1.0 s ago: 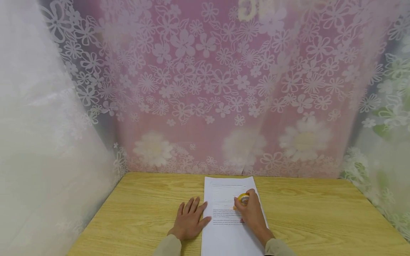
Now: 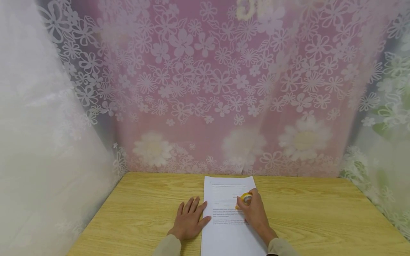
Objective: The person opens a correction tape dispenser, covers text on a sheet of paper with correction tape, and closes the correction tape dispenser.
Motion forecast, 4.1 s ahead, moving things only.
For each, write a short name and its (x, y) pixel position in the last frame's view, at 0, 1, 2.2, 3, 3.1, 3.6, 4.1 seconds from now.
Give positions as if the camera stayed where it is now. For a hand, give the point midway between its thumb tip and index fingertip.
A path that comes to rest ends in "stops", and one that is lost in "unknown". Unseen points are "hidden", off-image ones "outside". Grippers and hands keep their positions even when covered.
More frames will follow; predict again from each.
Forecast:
yellow correction tape dispenser: (245, 198) (248, 198) (251, 198) (253, 198) (253, 198) (254, 199) (258, 199)
right hand: (246, 196) (249, 196) (251, 195) (253, 196) (253, 195) (254, 195) (259, 193)

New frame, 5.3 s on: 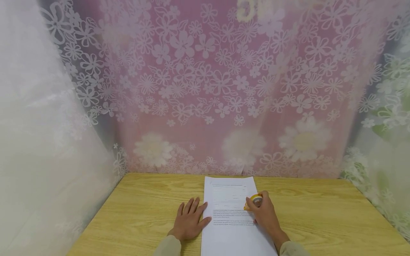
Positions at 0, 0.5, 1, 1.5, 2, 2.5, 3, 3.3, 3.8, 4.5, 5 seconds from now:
yellow correction tape dispenser: (256, 200) (255, 199) (255, 199) (258, 199) (260, 199) (262, 199) (263, 199) (265, 200) (269, 200) (242, 197) (225, 201)
right hand: (255, 196) (255, 195) (255, 195) (258, 195) (259, 196) (261, 196) (262, 196) (266, 193) (271, 193) (242, 192) (225, 196)

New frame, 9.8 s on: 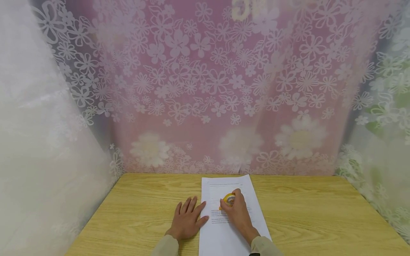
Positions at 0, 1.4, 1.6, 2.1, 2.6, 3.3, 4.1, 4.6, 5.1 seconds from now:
yellow correction tape dispenser: (229, 199) (231, 199) (231, 199) (231, 199) (233, 198) (234, 198) (237, 198) (240, 199) (231, 197)
right hand: (230, 197) (231, 197) (231, 197) (232, 197) (233, 197) (235, 196) (238, 197) (240, 194) (232, 195)

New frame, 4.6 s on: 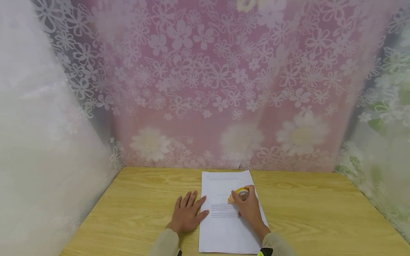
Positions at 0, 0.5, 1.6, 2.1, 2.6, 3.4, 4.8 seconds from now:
yellow correction tape dispenser: (240, 194) (232, 193) (230, 193) (233, 193) (237, 193) (240, 192) (237, 193)
right hand: (241, 190) (232, 191) (231, 191) (233, 191) (237, 191) (240, 191) (237, 190)

